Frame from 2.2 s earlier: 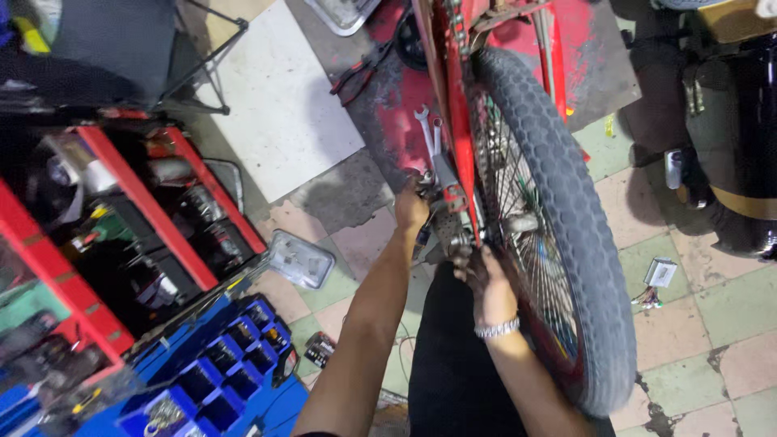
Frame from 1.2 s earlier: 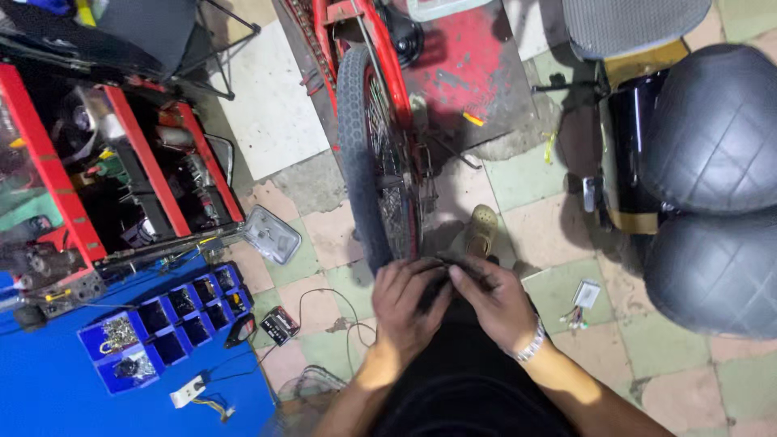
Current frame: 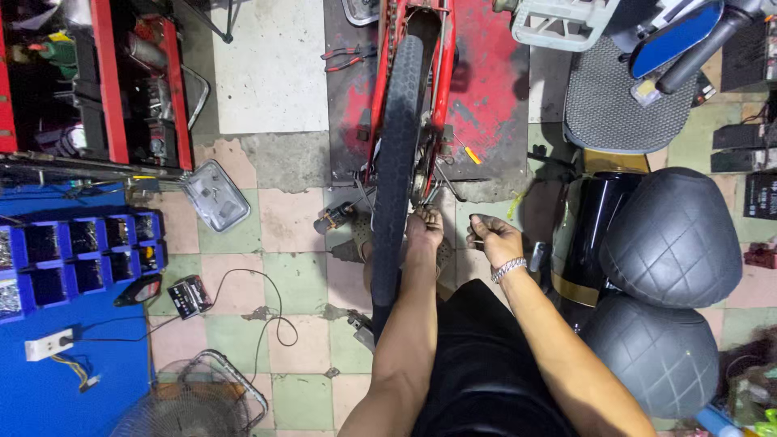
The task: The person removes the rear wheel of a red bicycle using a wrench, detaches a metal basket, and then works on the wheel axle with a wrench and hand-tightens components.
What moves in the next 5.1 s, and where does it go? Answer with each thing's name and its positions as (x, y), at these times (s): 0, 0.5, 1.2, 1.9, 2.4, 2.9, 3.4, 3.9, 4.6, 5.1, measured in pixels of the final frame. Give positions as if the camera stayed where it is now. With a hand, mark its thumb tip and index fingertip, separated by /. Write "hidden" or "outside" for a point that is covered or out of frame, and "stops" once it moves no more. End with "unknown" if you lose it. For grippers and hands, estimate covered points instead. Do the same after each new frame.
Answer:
small dark axle nut: (475, 223) (462, 200) (455, 188) (459, 188) (458, 182) (457, 185) (457, 184) (456, 183) (452, 182) (467, 184)
left hand: (421, 205)/(420, 207) (426, 204)/(427, 207) (425, 204)/(428, 210) (430, 200)/(436, 201) (433, 198)/(435, 200) (431, 198)/(433, 204) (428, 198)/(433, 204) (427, 196)/(432, 200) (426, 192)/(429, 201) (433, 193)/(438, 192)
right hand: (475, 218)/(473, 221) (462, 199)/(460, 196) (457, 188)/(459, 200) (459, 182)/(458, 193) (461, 172)/(460, 195) (461, 176)/(457, 190) (459, 174)/(454, 190) (461, 169)/(457, 193) (456, 171)/(454, 194) (471, 174)/(464, 189)

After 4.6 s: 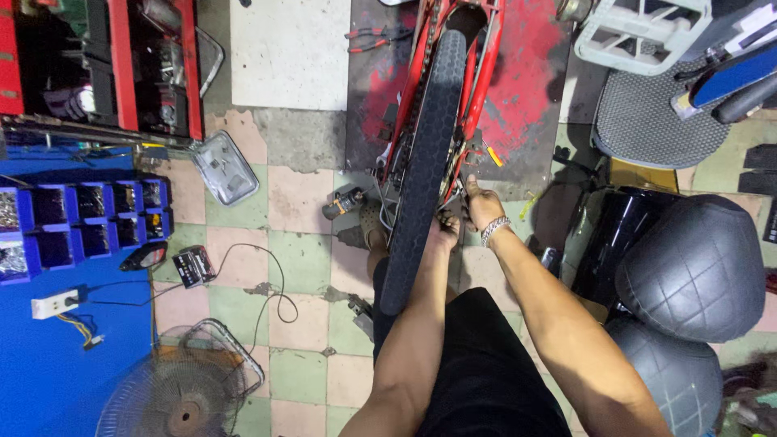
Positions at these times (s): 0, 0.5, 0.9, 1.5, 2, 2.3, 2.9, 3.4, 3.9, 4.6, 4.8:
large silver combination wrench: (404, 127) (404, 127) (404, 127) (404, 127) (404, 127) (408, 106) (302, 297) hidden hidden outside hidden
smaller silver combination wrench: hidden hidden hidden hidden (431, 143) (417, 140) (372, 193) (452, 325) (471, 281) (425, 285) (416, 286)
small dark axle nut: (466, 192) (482, 194) (467, 186) hidden hidden hidden hidden hidden hidden hidden hidden
left hand: (436, 198)/(439, 208) (443, 200)/(449, 199) (442, 199)/(452, 201) (392, 273)/(394, 263) (415, 165)/(412, 157) (413, 160)/(402, 154) (365, 223)/(366, 203) (427, 389)/(424, 364) (395, 364)/(380, 310) (408, 325)/(398, 296) (395, 323)/(387, 301)
right hand: (471, 181)/(467, 203) (486, 185)/(478, 200) (474, 176)/(465, 193) (487, 207)/(474, 213) (476, 249)/(467, 251) (481, 265)/(475, 266) (523, 247)/(520, 244) (440, 307)/(436, 319) (500, 270)/(487, 294) (419, 287)/(429, 287) (404, 293)/(410, 282)

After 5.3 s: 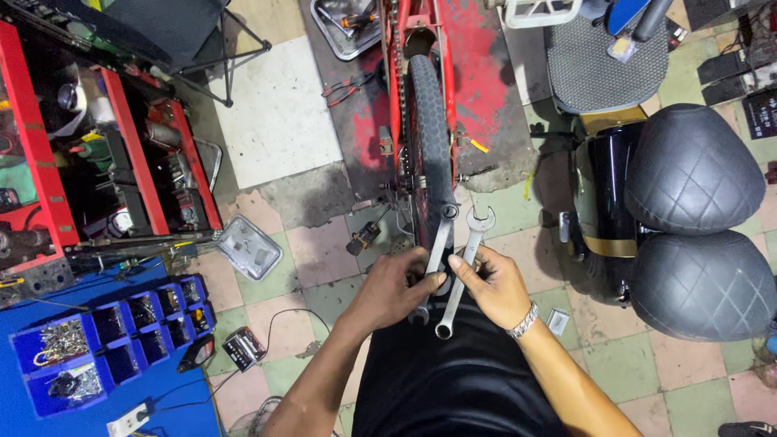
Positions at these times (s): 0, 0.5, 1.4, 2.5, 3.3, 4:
large silver combination wrench: (463, 274) (535, 248) (531, 256) (502, 196) (348, 222) (397, 149)
smaller silver combination wrench: (436, 261) (357, 231) (392, 185) (584, 232) (511, 270) (516, 249)
left hand: (444, 278)/(432, 274) (371, 220)/(371, 215) (401, 181)/(396, 169) (497, 267)/(511, 252) (375, 217)/(383, 205) (403, 154)/(400, 151)
right hand: (452, 262)/(454, 266) (531, 217)/(525, 240) (522, 236)/(520, 251) (562, 216)/(528, 213) (515, 229)/(489, 227) (515, 214)/(502, 220)

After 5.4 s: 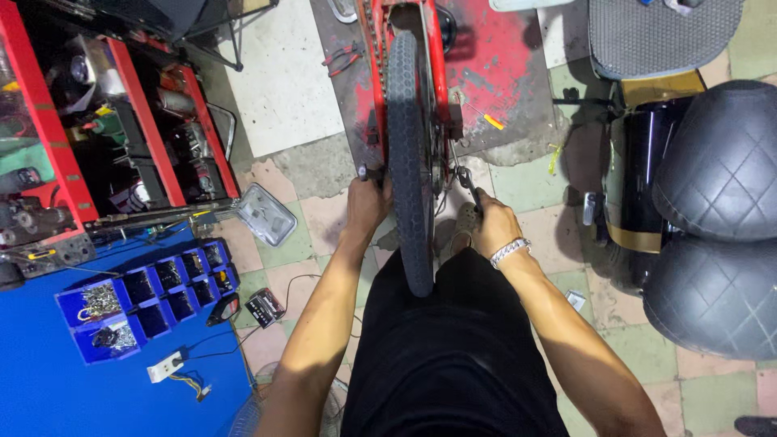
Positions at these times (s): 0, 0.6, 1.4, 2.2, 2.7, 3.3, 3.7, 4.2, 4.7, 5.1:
large silver combination wrench: (368, 174) (375, 177) (379, 173) (377, 176) (372, 170) (373, 163) (372, 157) stops
smaller silver combination wrench: (475, 197) (489, 179) (478, 192) (489, 136) (471, 196) (487, 131) (474, 164) (480, 184) (473, 165) (477, 204)
right hand: (485, 220)/(479, 188) (496, 194)/(494, 177) (481, 211)/(482, 207) (498, 132)/(500, 129) (471, 189)/(473, 191) (495, 117)/(506, 111) (481, 160)/(484, 161) (491, 212)/(496, 192) (475, 164)/(480, 160) (496, 256)/(496, 220)

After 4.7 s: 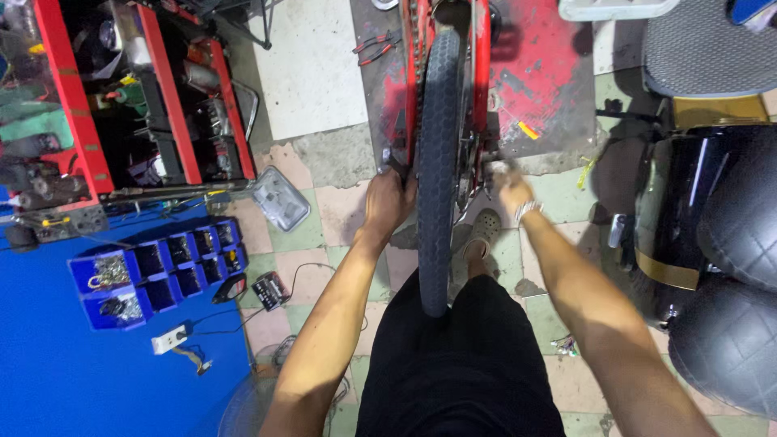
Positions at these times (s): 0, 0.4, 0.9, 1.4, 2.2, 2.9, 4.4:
smaller silver combination wrench: (493, 175) (495, 225) (497, 158) (494, 229) (486, 218) (498, 133) (488, 224)
right hand: (496, 174)/(501, 170) (510, 283)/(514, 243) (504, 126)/(533, 108) (498, 279)/(508, 243) (488, 230)/(490, 220) (507, 136)/(510, 109) (501, 256)/(513, 224)

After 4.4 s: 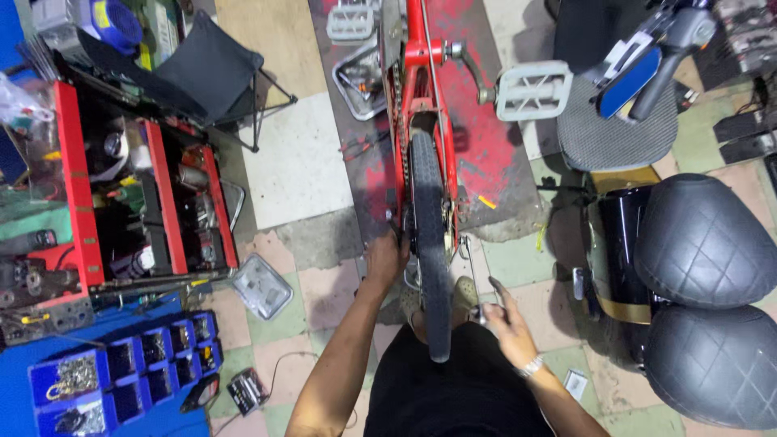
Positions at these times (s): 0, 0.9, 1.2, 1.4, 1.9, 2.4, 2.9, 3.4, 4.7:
smaller silver combination wrench: (474, 279) (479, 296) (489, 229) (480, 224) (484, 284) (477, 246) (492, 245) (465, 286) (485, 212)
left hand: (407, 235)/(402, 237) (408, 250)/(403, 248) (410, 252)/(404, 250) (409, 250)/(403, 249) (409, 249)/(402, 246) (410, 250)/(405, 250) (409, 249)/(404, 247) (409, 245)/(401, 248) (391, 253)/(394, 250)
right hand: (488, 306)/(495, 279) (499, 302)/(500, 296) (531, 234)/(520, 213) (505, 206)/(499, 199) (530, 301)/(513, 286) (490, 230)/(484, 232) (539, 262)/(525, 240) (488, 284)/(477, 298) (513, 210)/(514, 189)

